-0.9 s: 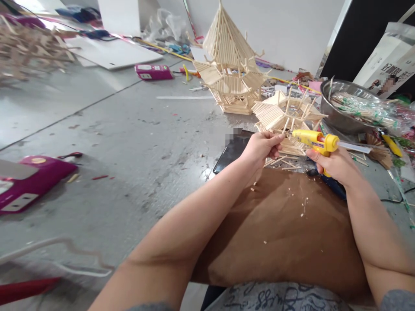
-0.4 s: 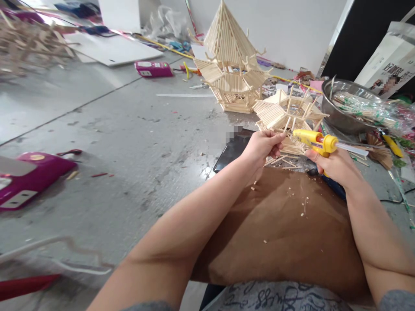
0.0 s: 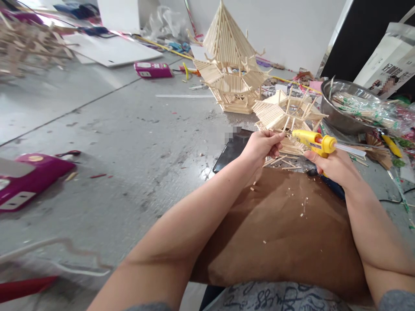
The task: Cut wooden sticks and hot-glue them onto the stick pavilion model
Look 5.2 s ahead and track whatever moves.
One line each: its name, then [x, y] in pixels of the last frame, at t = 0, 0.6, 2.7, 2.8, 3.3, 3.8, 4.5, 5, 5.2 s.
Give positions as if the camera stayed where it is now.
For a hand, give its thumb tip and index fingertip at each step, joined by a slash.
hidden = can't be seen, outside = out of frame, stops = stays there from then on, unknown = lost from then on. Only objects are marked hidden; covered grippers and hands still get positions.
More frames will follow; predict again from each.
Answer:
yellow hot glue gun: [317, 143] [329, 139] [319, 137] stops
left hand: [285, 134]/[278, 141] [288, 135]/[282, 142] [290, 134]/[284, 141] [291, 134]/[284, 141] [291, 134]/[284, 141] [288, 138]/[289, 141] [286, 136]/[293, 142] stops
right hand: [303, 152]/[310, 160] [315, 149]/[318, 152] [308, 144]/[309, 151] [308, 144]/[309, 151] [308, 144]/[309, 152] [308, 144]/[309, 149] [307, 145]/[307, 145] [308, 144]/[309, 153] [307, 144]/[309, 153]

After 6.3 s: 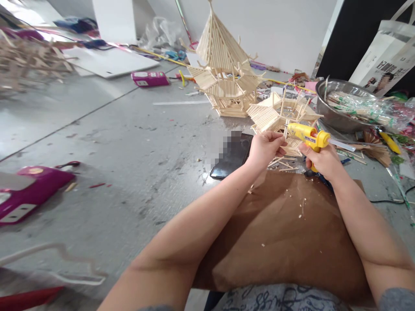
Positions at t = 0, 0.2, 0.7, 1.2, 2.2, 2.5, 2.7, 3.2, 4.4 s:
yellow hot glue gun: [311, 137] [311, 137] [329, 131] [349, 130] [348, 131] [341, 135] [339, 138] [341, 136] [346, 133]
short wooden stick: hidden hidden hidden hidden [284, 160] [287, 142] [287, 137] hidden [272, 178]
left hand: [285, 139]/[285, 139] [285, 139]/[286, 138] [280, 147]/[276, 153] [263, 163]/[264, 163] [292, 154]/[290, 160] [288, 146]/[285, 154] [286, 144]/[289, 151] [271, 164]/[269, 166] [284, 148]/[283, 155]
right hand: [298, 146]/[306, 159] [297, 147]/[307, 161] [315, 137]/[314, 143] [333, 137]/[335, 137] [335, 138]/[335, 139] [332, 145]/[330, 149] [330, 148]/[329, 152] [332, 145]/[331, 150] [338, 144]/[333, 143]

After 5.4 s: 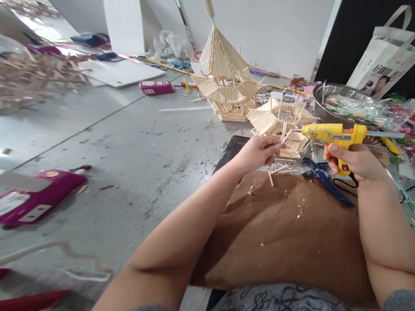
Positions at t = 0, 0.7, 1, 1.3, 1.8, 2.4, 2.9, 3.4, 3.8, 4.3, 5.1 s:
yellow hot glue gun: [337, 136] [336, 137] [336, 137] [330, 139] [333, 137] [332, 137] [331, 137] [320, 141] [311, 138] stops
short wooden stick: [286, 137] [286, 138] [285, 137] [285, 136] [278, 132] stops
left hand: [281, 148]/[283, 154] [281, 146]/[284, 152] [282, 147]/[285, 152] [282, 146]/[285, 150] [281, 141]/[276, 148] [278, 143]/[274, 146] stops
right hand: [328, 146]/[327, 152] [327, 147]/[329, 154] [326, 147]/[328, 154] [320, 149]/[323, 154] [323, 146]/[325, 152] [323, 146]/[325, 153] [322, 146]/[324, 152] [311, 154]/[312, 153] [300, 151]/[313, 159] [297, 150]/[306, 152] [300, 149]/[308, 155]

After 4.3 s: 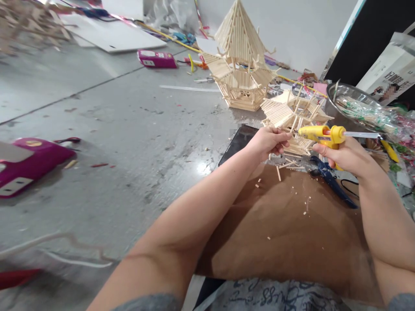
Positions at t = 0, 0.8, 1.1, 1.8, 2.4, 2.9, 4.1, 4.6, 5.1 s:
yellow hot glue gun: [324, 136] [327, 135] [324, 135] [338, 133] [339, 138] [328, 130] [322, 132] [326, 132] hidden
right hand: [312, 147]/[319, 151] [315, 147]/[321, 154] [313, 148]/[320, 152] [324, 141]/[327, 147] [326, 145]/[327, 149] [315, 136]/[316, 142] [308, 139]/[315, 149] [313, 139]/[317, 148] unknown

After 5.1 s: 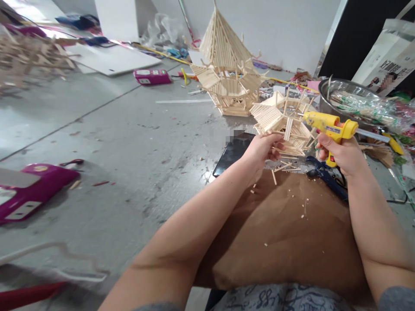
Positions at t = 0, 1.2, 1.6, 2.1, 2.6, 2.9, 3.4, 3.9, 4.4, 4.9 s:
yellow hot glue gun: hidden [337, 127] [342, 126] [356, 123] [355, 125] [357, 123] [347, 132] stops
short wooden stick: hidden hidden hidden hidden hidden [293, 142] [290, 132] stops
left hand: [284, 138]/[283, 141] [285, 139]/[278, 145] [282, 151]/[273, 155] [268, 167]/[270, 167] [282, 167]/[280, 170] [287, 151]/[289, 154] [287, 140]/[287, 145] stops

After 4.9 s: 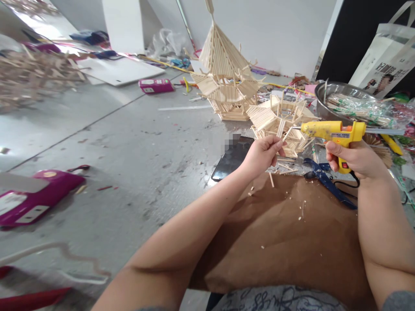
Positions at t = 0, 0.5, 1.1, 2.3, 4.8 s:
yellow hot glue gun: [337, 134] [330, 136] [331, 133] [312, 142] [319, 136]
right hand: [324, 144]/[329, 150] [318, 146]/[322, 150] [319, 142]/[321, 144] [301, 152]/[308, 158] [306, 142]/[310, 150]

